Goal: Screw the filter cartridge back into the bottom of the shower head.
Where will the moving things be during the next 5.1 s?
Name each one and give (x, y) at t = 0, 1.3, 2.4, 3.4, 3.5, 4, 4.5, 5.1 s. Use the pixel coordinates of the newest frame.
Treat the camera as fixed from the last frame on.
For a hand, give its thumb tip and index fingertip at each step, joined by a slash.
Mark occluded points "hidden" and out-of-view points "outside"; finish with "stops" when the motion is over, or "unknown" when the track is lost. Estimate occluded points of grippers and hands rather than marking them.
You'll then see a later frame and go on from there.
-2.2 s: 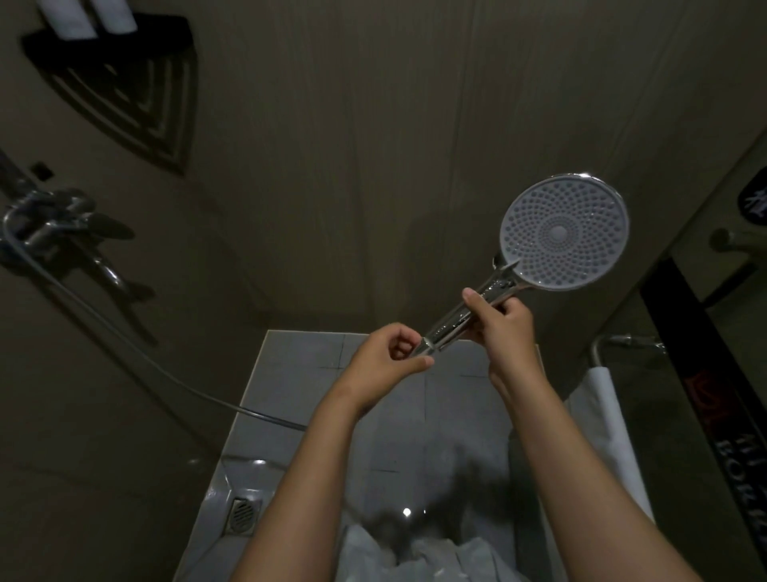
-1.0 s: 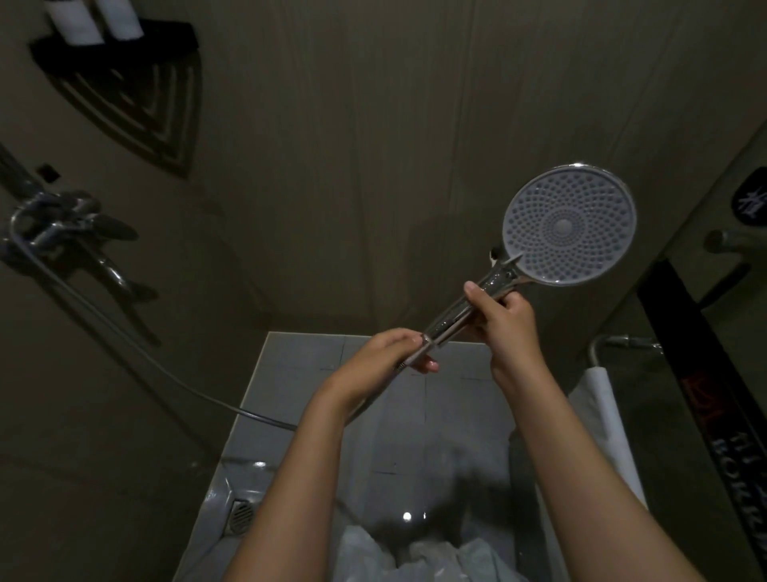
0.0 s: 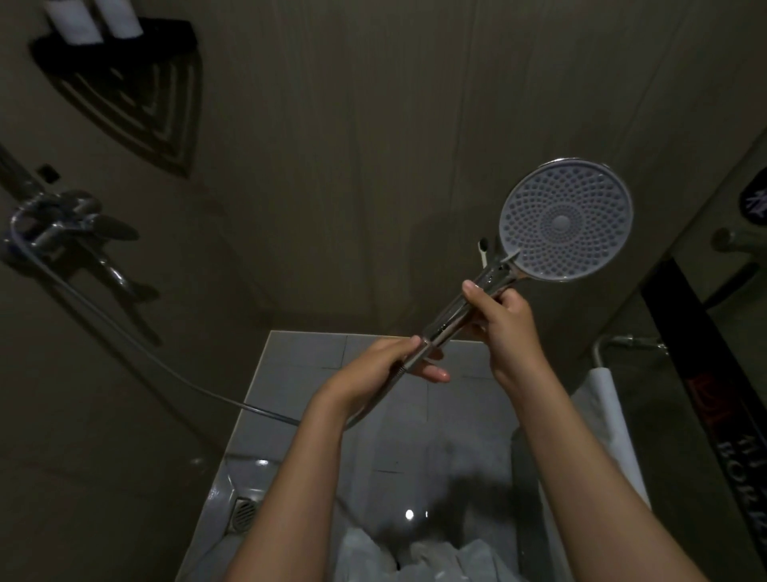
chrome handheld shower head: (527, 252) (523, 248) (525, 235) (526, 230) (519, 231) (449, 218) (340, 195) (226, 173)
white toothbrush with dark bristles: (484, 258) (485, 256) (484, 247) hidden hidden (416, 247) (331, 255) (222, 225)
flexible metal shower hose: (248, 408) (244, 413) (247, 416) (265, 398) (271, 408) (271, 436) (216, 367) (115, 320)
left hand: (419, 336)/(443, 355) (420, 343)/(428, 368) (430, 346)/(439, 361) (443, 333)/(427, 326) (445, 329)/(431, 323) (391, 321)/(395, 316) (301, 284)/(305, 281) (195, 246)/(202, 243)
right hand: (462, 283)/(465, 288) (461, 281)/(466, 286) (464, 273)/(474, 278) (453, 262)/(463, 276) (448, 266)/(457, 280) (399, 282)/(401, 286) (300, 257)/(305, 254) (194, 223)/(200, 223)

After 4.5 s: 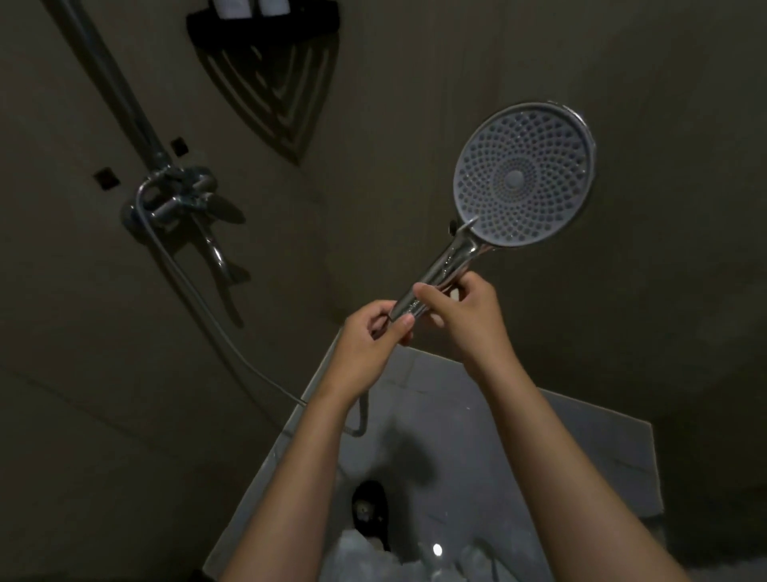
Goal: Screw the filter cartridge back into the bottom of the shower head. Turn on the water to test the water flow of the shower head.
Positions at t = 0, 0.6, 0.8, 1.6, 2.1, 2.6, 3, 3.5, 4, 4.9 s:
chrome handheld shower head: (485, 216) (344, 166) (327, 165) (278, 109) (272, 110) (260, 113) (260, 113) (256, 113) (256, 116) (277, 127)
white toothbrush with dark bristles: (455, 292) (327, 224) (311, 221) (277, 161) (272, 162) (261, 163) (261, 161) (257, 162) (257, 164) (279, 173)
flexible metal shower hose: (294, 400) (203, 309) (196, 300) (255, 259) (258, 265) (252, 272) (245, 265) (240, 267) (237, 266) (253, 276)
left hand: (408, 318)/(413, 313) (296, 242)/(302, 240) (281, 237)/(286, 234) (179, 164)/(194, 159) (184, 165)/(191, 160) (189, 162)/(201, 165) (184, 162)/(194, 157) (184, 167)/(188, 162) (185, 169)/(199, 165) (205, 193)/(213, 198)
right hand: (415, 285)/(423, 284) (299, 218)/(305, 218) (283, 215)/(291, 216) (252, 161)/(254, 157) (247, 159)/(249, 161) (235, 162)/(236, 162) (236, 162)/(238, 161) (232, 161)/(234, 162) (232, 165)/(233, 163) (255, 174)/(259, 175)

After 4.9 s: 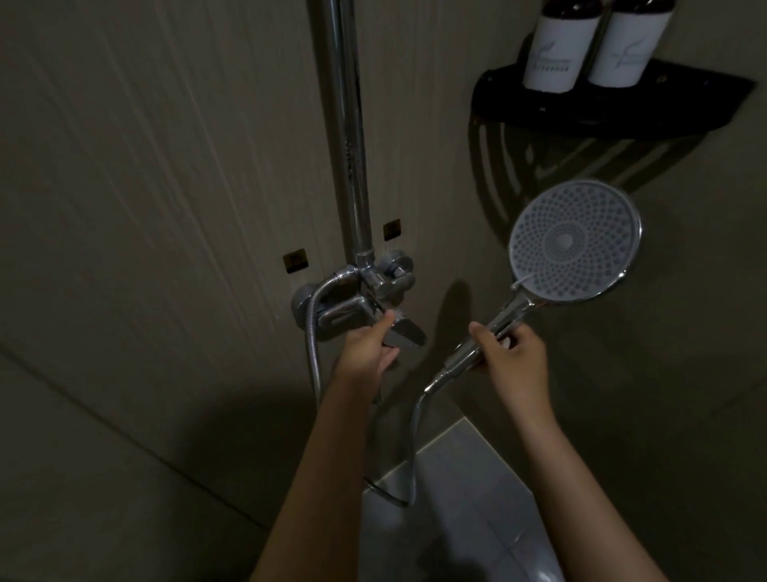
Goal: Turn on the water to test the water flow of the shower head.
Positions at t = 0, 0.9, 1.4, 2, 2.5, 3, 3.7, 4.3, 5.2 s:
chrome handheld shower head: (539, 274) (561, 313) (583, 334) (574, 369) (570, 375) (668, 435) hidden hidden hidden
white toothbrush with dark bristles: (507, 342) (567, 355) (590, 379) (588, 418) (589, 424) (676, 488) hidden hidden hidden
flexible metal shower hose: (397, 500) (407, 544) (392, 559) (382, 577) outside outside outside hidden hidden
left hand: (392, 316)/(399, 319) (402, 321)/(406, 327) (401, 316)/(402, 320) (395, 313)/(392, 322) (401, 320)/(406, 333) (551, 502)/(568, 488) outside unknown
right hand: (470, 325)/(475, 330) (502, 376)/(518, 380) (518, 397)/(536, 395) (512, 429)/(531, 435) (513, 433)/(530, 442) (577, 480)/(600, 493) outside unknown

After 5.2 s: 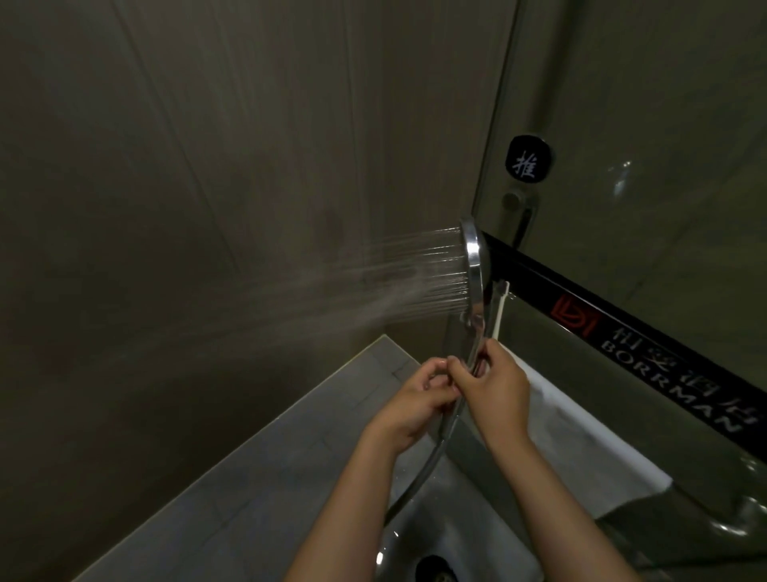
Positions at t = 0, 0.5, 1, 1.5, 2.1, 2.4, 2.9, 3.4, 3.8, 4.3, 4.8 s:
chrome handheld shower head: (476, 302) (450, 300) (415, 303) (370, 330) (372, 315) (388, 316) (344, 312) (174, 388) outside outside outside
white toothbrush with dark bristles: (497, 320) (468, 314) (430, 311) (384, 336) (386, 326) (401, 332) (364, 322) (206, 384) outside outside outside
flexible metal shower hose: (405, 498) (390, 495) (381, 495) outside outside outside outside outside outside outside outside
left hand: (461, 396)/(465, 374) (437, 394)/(442, 369) (415, 395)/(414, 368) (381, 424)/(378, 394) (382, 408)/(381, 386) (390, 409)/(389, 387) (368, 401)/(365, 379) (231, 471)/(224, 443) outside outside outside
right hand: (451, 358)/(465, 362) (428, 361)/(441, 359) (402, 362)/(415, 361) (366, 395)/(375, 387) (366, 377)/(375, 372) (379, 380)/(389, 378) (347, 373)/(360, 368) (193, 451)/(221, 437) outside outside outside

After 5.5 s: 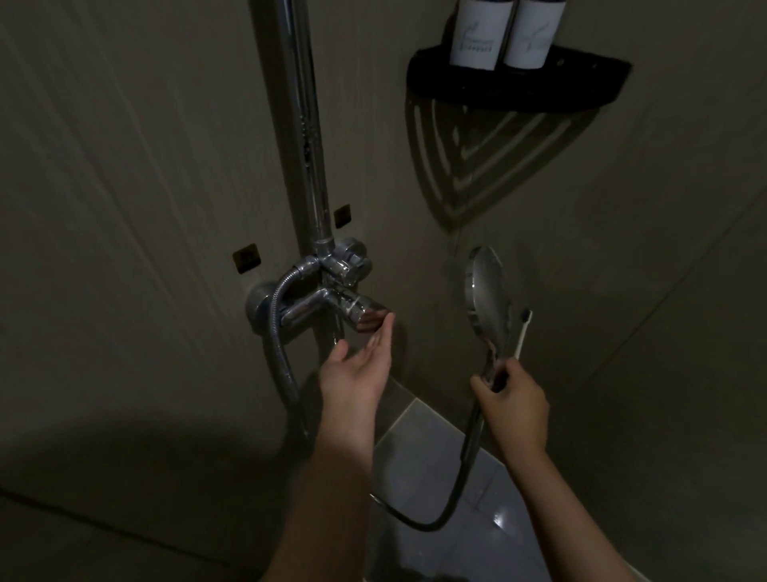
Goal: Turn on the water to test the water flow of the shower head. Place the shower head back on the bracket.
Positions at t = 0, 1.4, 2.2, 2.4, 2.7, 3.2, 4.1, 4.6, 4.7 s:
chrome handheld shower head: (491, 326) (460, 325) (493, 335) (505, 332) (490, 305) (492, 192) outside outside hidden
white toothbrush with dark bristles: (520, 343) (503, 337) hidden hidden hidden hidden hidden hidden hidden
flexible metal shower hose: (397, 515) (396, 527) (409, 537) (409, 528) (416, 525) (429, 490) (458, 165) outside outside
left hand: (354, 336)/(386, 327) (465, 430)/(476, 409) (473, 423)/(483, 404) (474, 416)/(485, 399) (475, 391)/(485, 377) (486, 293)/(494, 280) outside outside outside
right hand: (476, 379)/(489, 386) (456, 381)/(475, 387) (474, 388)/(476, 390) (476, 382)/(479, 382) (467, 368)/(471, 345) (477, 266)/(479, 242) outside outside outside

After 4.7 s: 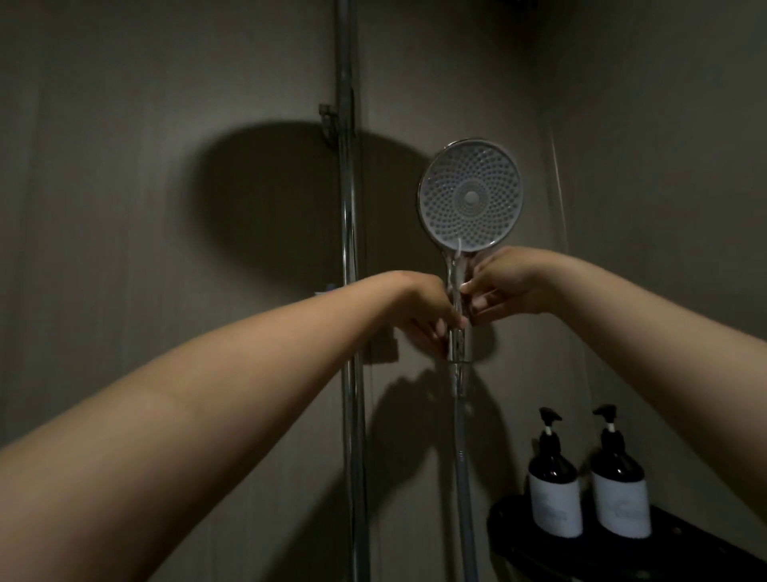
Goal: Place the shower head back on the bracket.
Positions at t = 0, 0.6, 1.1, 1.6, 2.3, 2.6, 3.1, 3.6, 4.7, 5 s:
chrome handheld shower head: (464, 238) (438, 154) (413, 124) (405, 144) (399, 174) (399, 173) (394, 170) (393, 171) (399, 257) (399, 257)
white toothbrush with dark bristles: hidden hidden hidden hidden hidden hidden (426, 196) (432, 209) (622, 509) (726, 503)
flexible metal shower hose: (464, 492) (418, 412) (391, 406) (393, 417) (394, 421) (393, 428) stops
left hand: (464, 323)/(453, 330) (428, 243)/(425, 245) (397, 214)/(396, 213) (393, 229)/(397, 227) (391, 256)/(393, 254) (392, 256)/(393, 255) (385, 253)/(392, 257) (392, 247)/(390, 259) (634, 511)/(651, 525) (719, 498)/(757, 522)
right hand: (465, 292)/(463, 293) (438, 215)/(429, 212) (410, 183)/(401, 184) (404, 199)/(396, 201) (398, 230)/(393, 227) (396, 233)/(394, 226) (375, 231)/(396, 228) (422, 229)/(407, 238) (673, 546)/(650, 536) outside

